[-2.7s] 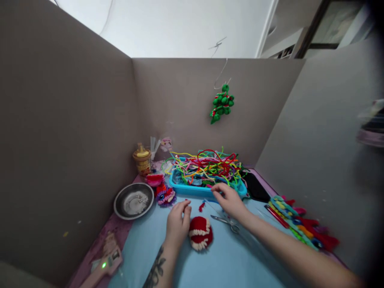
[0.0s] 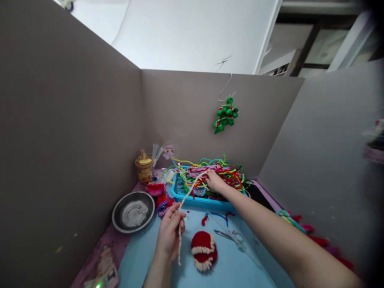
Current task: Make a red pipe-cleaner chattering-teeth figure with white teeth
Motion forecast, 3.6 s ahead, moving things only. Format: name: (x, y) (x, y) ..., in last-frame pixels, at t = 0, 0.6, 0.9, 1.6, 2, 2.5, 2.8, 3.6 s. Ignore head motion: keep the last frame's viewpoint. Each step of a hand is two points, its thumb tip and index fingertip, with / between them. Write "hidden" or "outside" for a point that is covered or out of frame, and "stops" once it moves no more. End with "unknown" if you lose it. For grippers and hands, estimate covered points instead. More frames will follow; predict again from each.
cream-white pipe cleaner: (187, 196) (213, 213) (212, 212) (232, 200) (234, 202) (234, 200) (233, 202) (230, 203)
left hand: (182, 211)/(179, 205) (200, 224)/(196, 221) (194, 222)/(193, 217) (229, 201)/(228, 205) (232, 204)/(232, 207) (233, 206)/(233, 212) (231, 207)/(231, 213) (228, 206)/(229, 214)
right hand: (206, 178)/(203, 174) (234, 197)/(228, 192) (237, 205)/(232, 206) (239, 206)/(233, 199) (236, 201)/(234, 203) (238, 201)/(237, 206) (235, 203)/(239, 210) (233, 205)/(232, 209)

